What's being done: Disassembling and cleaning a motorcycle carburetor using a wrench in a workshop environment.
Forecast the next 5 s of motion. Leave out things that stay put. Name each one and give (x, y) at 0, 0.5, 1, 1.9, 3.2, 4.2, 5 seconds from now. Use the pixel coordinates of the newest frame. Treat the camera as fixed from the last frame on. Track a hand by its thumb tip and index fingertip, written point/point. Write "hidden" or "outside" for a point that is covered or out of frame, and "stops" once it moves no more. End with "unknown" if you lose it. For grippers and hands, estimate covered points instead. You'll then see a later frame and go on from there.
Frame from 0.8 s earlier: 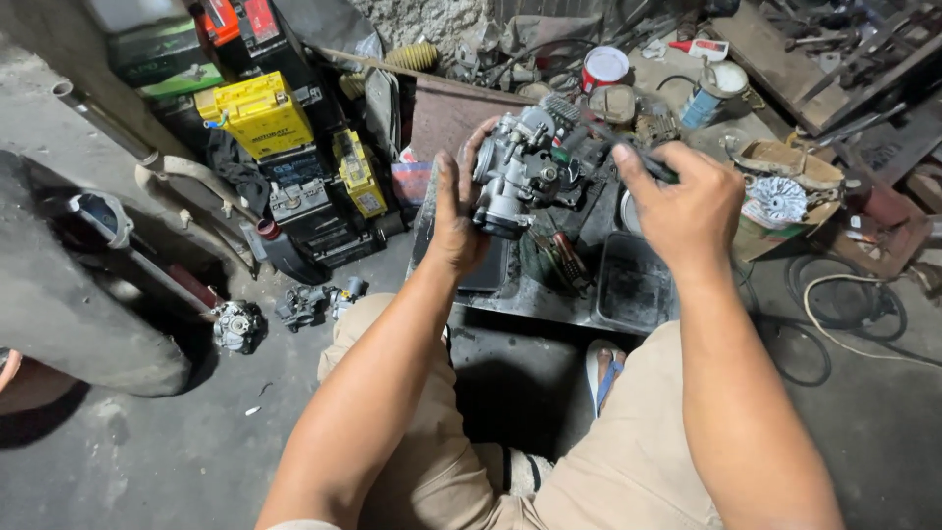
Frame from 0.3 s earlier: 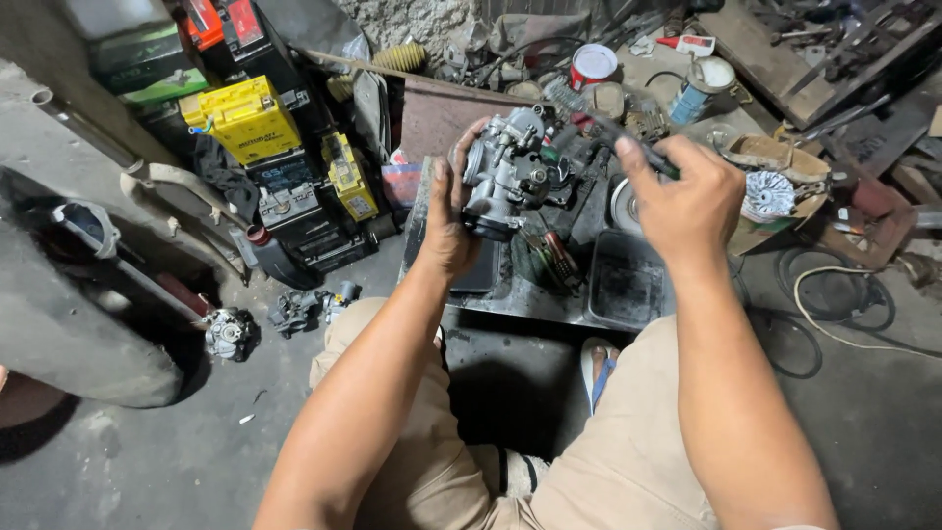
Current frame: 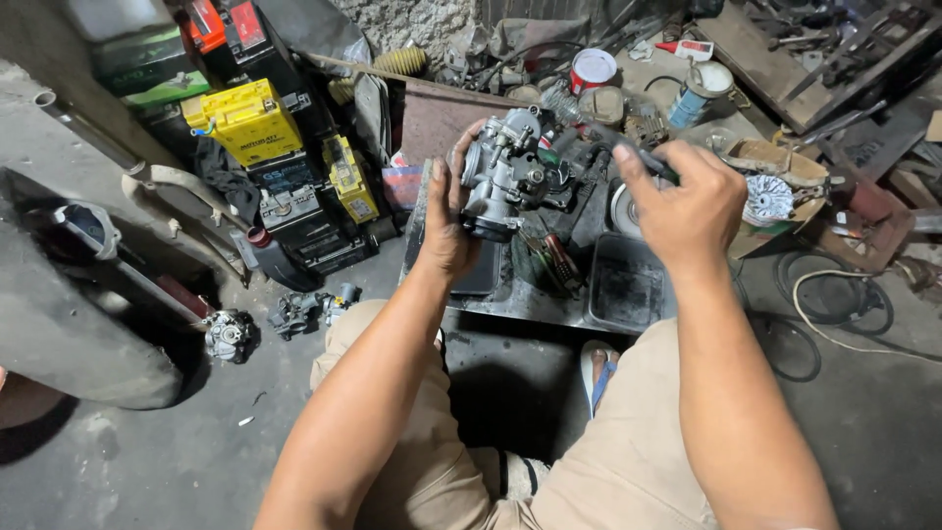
silver motorcycle carburetor: (502, 171) (505, 170) (505, 165) (523, 175) (522, 187) (506, 184) (467, 178)
dark-handled cleaning brush: (608, 138) (607, 137) (607, 139) (615, 141) (593, 168) (620, 142) (576, 133)
left hand: (437, 152)/(479, 113) (471, 149)/(483, 115) (487, 161)/(477, 130) (544, 212)/(493, 132) (512, 230)/(520, 155) (518, 225)/(478, 145) (434, 162)/(480, 175)
right hand: (618, 149)/(650, 163) (619, 156)/(652, 170) (619, 155)/(646, 171) (633, 156)/(666, 176) (613, 188)/(640, 195) (640, 166)/(656, 189) (591, 149)/(597, 169)

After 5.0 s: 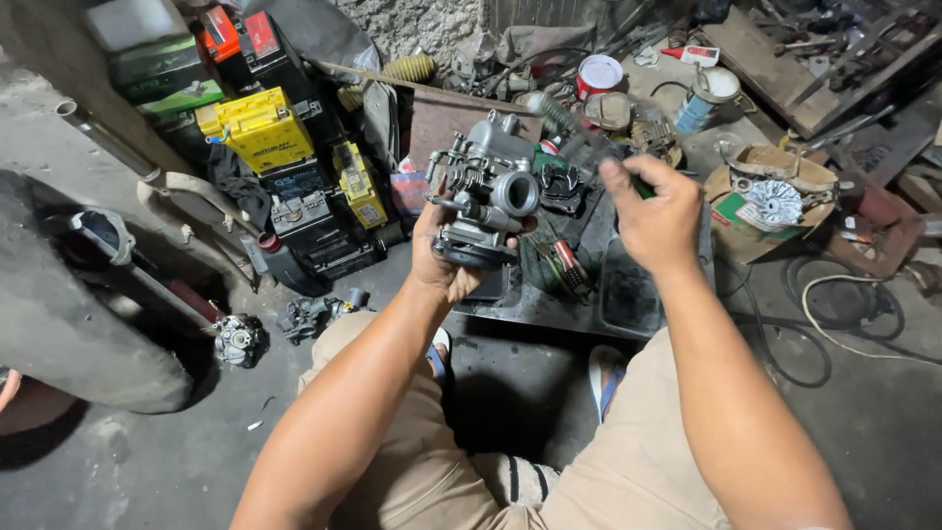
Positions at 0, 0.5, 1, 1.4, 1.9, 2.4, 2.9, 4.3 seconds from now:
silver motorcycle carburetor: (484, 188) (494, 194) (509, 202) (515, 204) (518, 206) (513, 199) (515, 203) (471, 185)
dark-handled cleaning brush: (592, 144) (588, 148) (592, 155) (596, 154) (602, 165) (607, 168) (583, 182) (581, 181)
left hand: (452, 173)/(497, 185) (458, 184)/(502, 196) (473, 163)/(519, 177) (480, 180)/(509, 188) (493, 179)/(501, 198) (486, 176)/(503, 190) (487, 176)/(501, 187) (436, 161)/(468, 173)
right hand: (607, 160)/(612, 180) (601, 166)/(636, 176) (605, 177)/(638, 184) (609, 175)/(643, 182) (613, 183)/(647, 185) (630, 182)/(652, 204) (587, 197)/(622, 197) (591, 195)/(619, 207)

